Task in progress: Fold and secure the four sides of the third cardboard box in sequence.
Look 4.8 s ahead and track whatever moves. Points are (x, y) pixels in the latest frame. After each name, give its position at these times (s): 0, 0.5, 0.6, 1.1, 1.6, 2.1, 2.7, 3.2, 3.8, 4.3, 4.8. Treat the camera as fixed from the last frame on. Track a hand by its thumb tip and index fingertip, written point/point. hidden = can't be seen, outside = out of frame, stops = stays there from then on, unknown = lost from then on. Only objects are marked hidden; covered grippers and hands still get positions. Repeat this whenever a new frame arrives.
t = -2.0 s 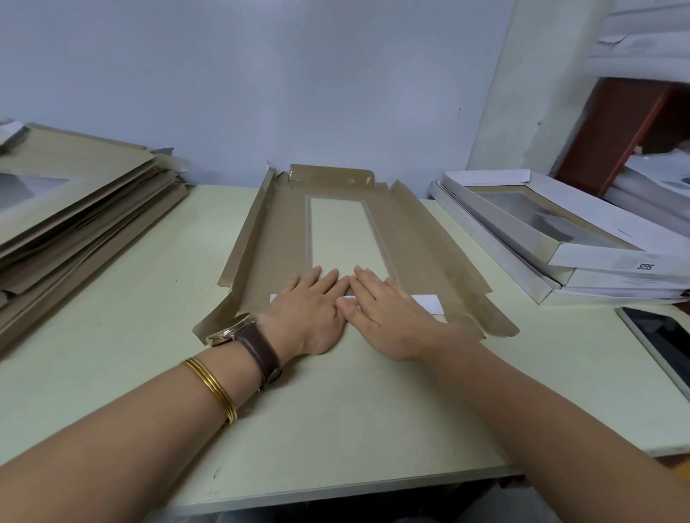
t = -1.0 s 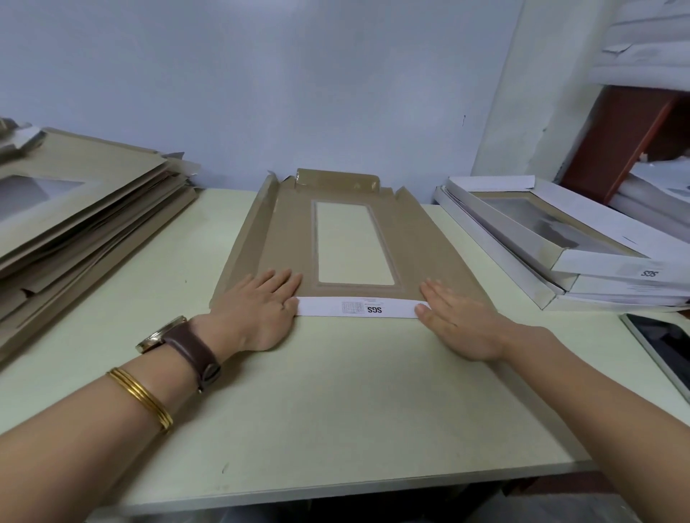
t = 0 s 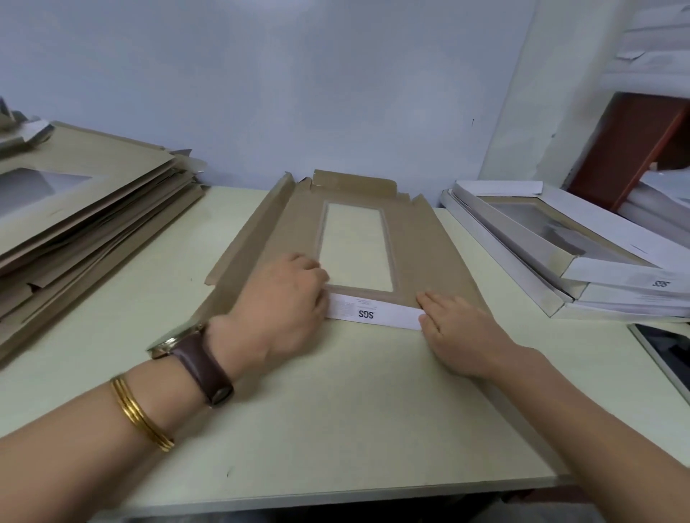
brown and white cardboard box with window: (354, 245) (352, 255) (351, 256) (334, 267) (329, 294) (342, 299) (373, 262) (366, 249) (368, 245) stops
left hand: (325, 283)/(317, 292) (361, 308)/(344, 316) (360, 311)/(336, 305) (311, 337)/(305, 290) (214, 370)/(261, 319) (231, 306)/(270, 286) (375, 330)/(341, 353) (334, 314)/(326, 284) (312, 295)/(319, 289) (328, 328)/(333, 316) (312, 339)/(326, 311)
right hand: (424, 310)/(418, 290) (371, 346)/(359, 346) (352, 347)/(353, 366) (385, 316)/(378, 296) (420, 328)/(406, 262) (429, 341)/(423, 284) (379, 297)/(440, 290) (404, 299)/(411, 300) (404, 313)/(408, 284) (435, 314)/(421, 306) (454, 353)/(445, 316)

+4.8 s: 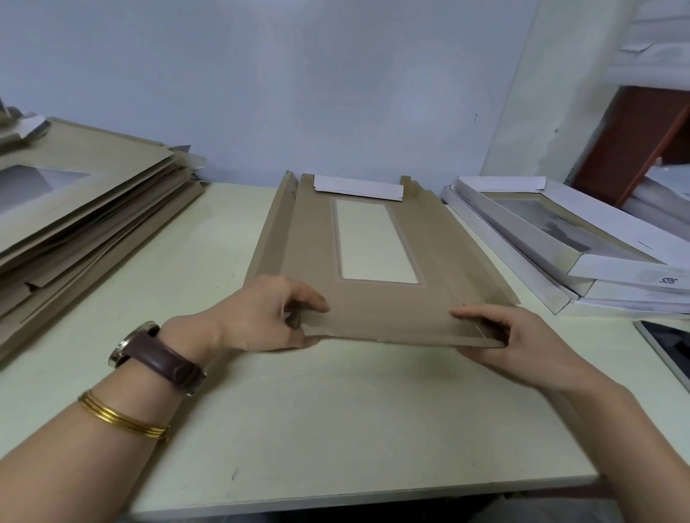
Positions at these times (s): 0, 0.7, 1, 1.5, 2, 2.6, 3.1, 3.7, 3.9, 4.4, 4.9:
brown and white cardboard box with window: (372, 240) (367, 238) (366, 238) (370, 238) (369, 238) (370, 237) (375, 240) (377, 240) (376, 240) (354, 233) (349, 232)
left hand: (316, 338)/(330, 309) (314, 282)/(315, 268) (312, 281)/(309, 258) (339, 299)/(346, 282) (366, 329)/(355, 283) (360, 328)/(329, 278) (360, 327)/(328, 277) (353, 321)/(317, 275) (353, 320)/(316, 275) (346, 310)/(305, 269) (293, 284)/(281, 298)
right hand: (459, 351)/(450, 314) (452, 294)/(469, 253) (448, 288)/(459, 267) (400, 292)/(401, 275) (344, 312)/(360, 283) (401, 321)/(424, 287) (405, 332)/(439, 291) (416, 332)/(459, 299) (414, 331)/(460, 301) (409, 309)/(437, 284) (431, 294)/(445, 303)

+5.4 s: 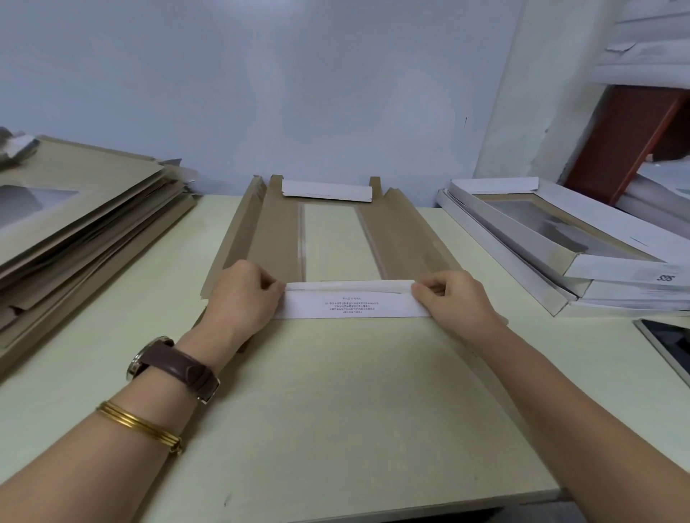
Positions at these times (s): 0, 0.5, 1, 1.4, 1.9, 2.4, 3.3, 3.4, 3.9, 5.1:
left hand: (274, 278)/(269, 301) (300, 272)/(281, 250) (356, 360)/(353, 296) (335, 376)/(331, 311) (295, 366)/(300, 312) (288, 346)/(276, 343) (284, 315)/(313, 298) (307, 318)/(336, 298) (344, 342)/(338, 295) (300, 333)/(291, 291)
right hand: (418, 282)/(424, 291) (425, 308)/(426, 290) (336, 356)/(351, 302) (368, 364)/(375, 308) (411, 357)/(402, 310) (429, 352)/(423, 347) (403, 311)/(394, 284) (378, 314)/(374, 293) (330, 340)/(345, 298) (399, 334)/(394, 302)

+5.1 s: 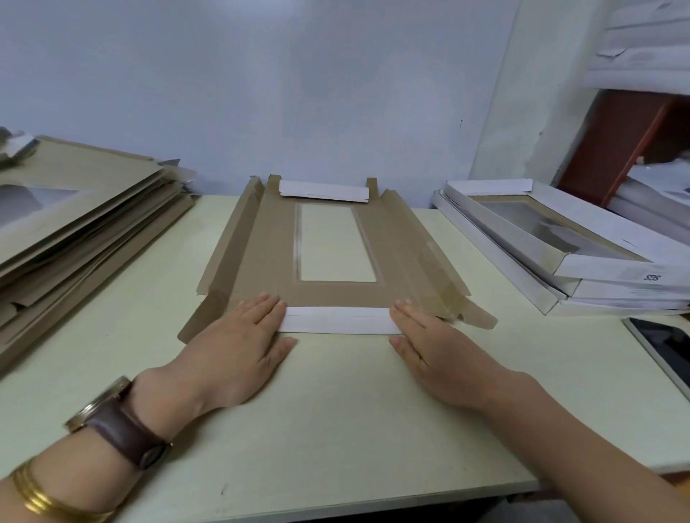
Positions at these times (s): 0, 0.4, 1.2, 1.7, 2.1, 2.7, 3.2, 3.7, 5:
left hand: (296, 331)/(288, 290) (291, 326)/(289, 320) (275, 292)/(276, 296) (297, 308)/(318, 278) (355, 320)/(350, 279) (332, 319)/(323, 282) (292, 318)/(273, 279) (285, 313)/(265, 278) (276, 329)/(274, 300)
right hand: (393, 332)/(388, 301) (409, 323)/(397, 322) (401, 301)/(412, 299) (396, 299)/(378, 279) (342, 316)/(351, 279) (349, 323)/(374, 282) (372, 322)/(397, 282) (390, 315)/(410, 285) (418, 321)/(408, 304)

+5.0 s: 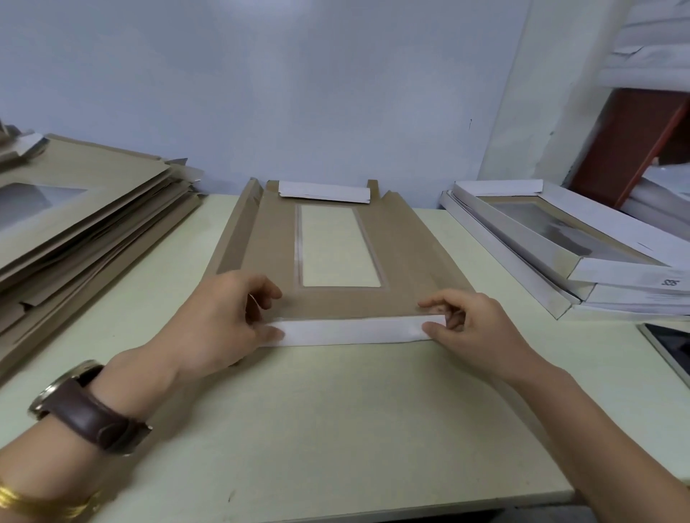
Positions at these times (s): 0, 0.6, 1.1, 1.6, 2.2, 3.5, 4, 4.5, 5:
left hand: (283, 331)/(281, 302) (277, 354)/(259, 336) (279, 353)/(215, 304) (273, 348)/(263, 302) (276, 350)/(265, 306) (287, 343)/(269, 330) (277, 349)/(269, 331) (269, 331)/(270, 329) (275, 302)/(271, 309)
right hand: (427, 325)/(417, 307) (424, 337)/(426, 317) (421, 335)/(464, 305) (421, 342)/(432, 311) (414, 311)/(434, 318) (412, 320)/(432, 319) (454, 332)/(426, 317) (418, 307)/(435, 321) (424, 312)/(421, 303)

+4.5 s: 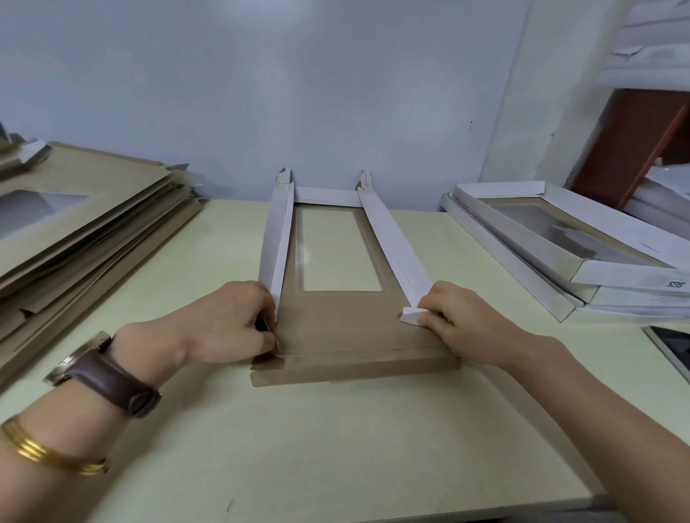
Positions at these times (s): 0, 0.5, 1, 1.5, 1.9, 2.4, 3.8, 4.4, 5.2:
left hand: (269, 336)/(270, 334) (274, 307)/(271, 314) (232, 337)/(246, 321) (231, 329)/(228, 316) (256, 317)/(254, 323) (242, 314)/(242, 326) (306, 344)/(280, 316) (286, 376)/(283, 313) (284, 317)/(277, 305)
right hand: (420, 311)/(437, 325) (425, 316)/(422, 306) (425, 317)/(423, 309) (424, 316)/(424, 314) (424, 317)/(424, 315) (426, 314)/(423, 316) (424, 322)/(425, 319) (399, 372)/(416, 327) (420, 320)/(422, 299)

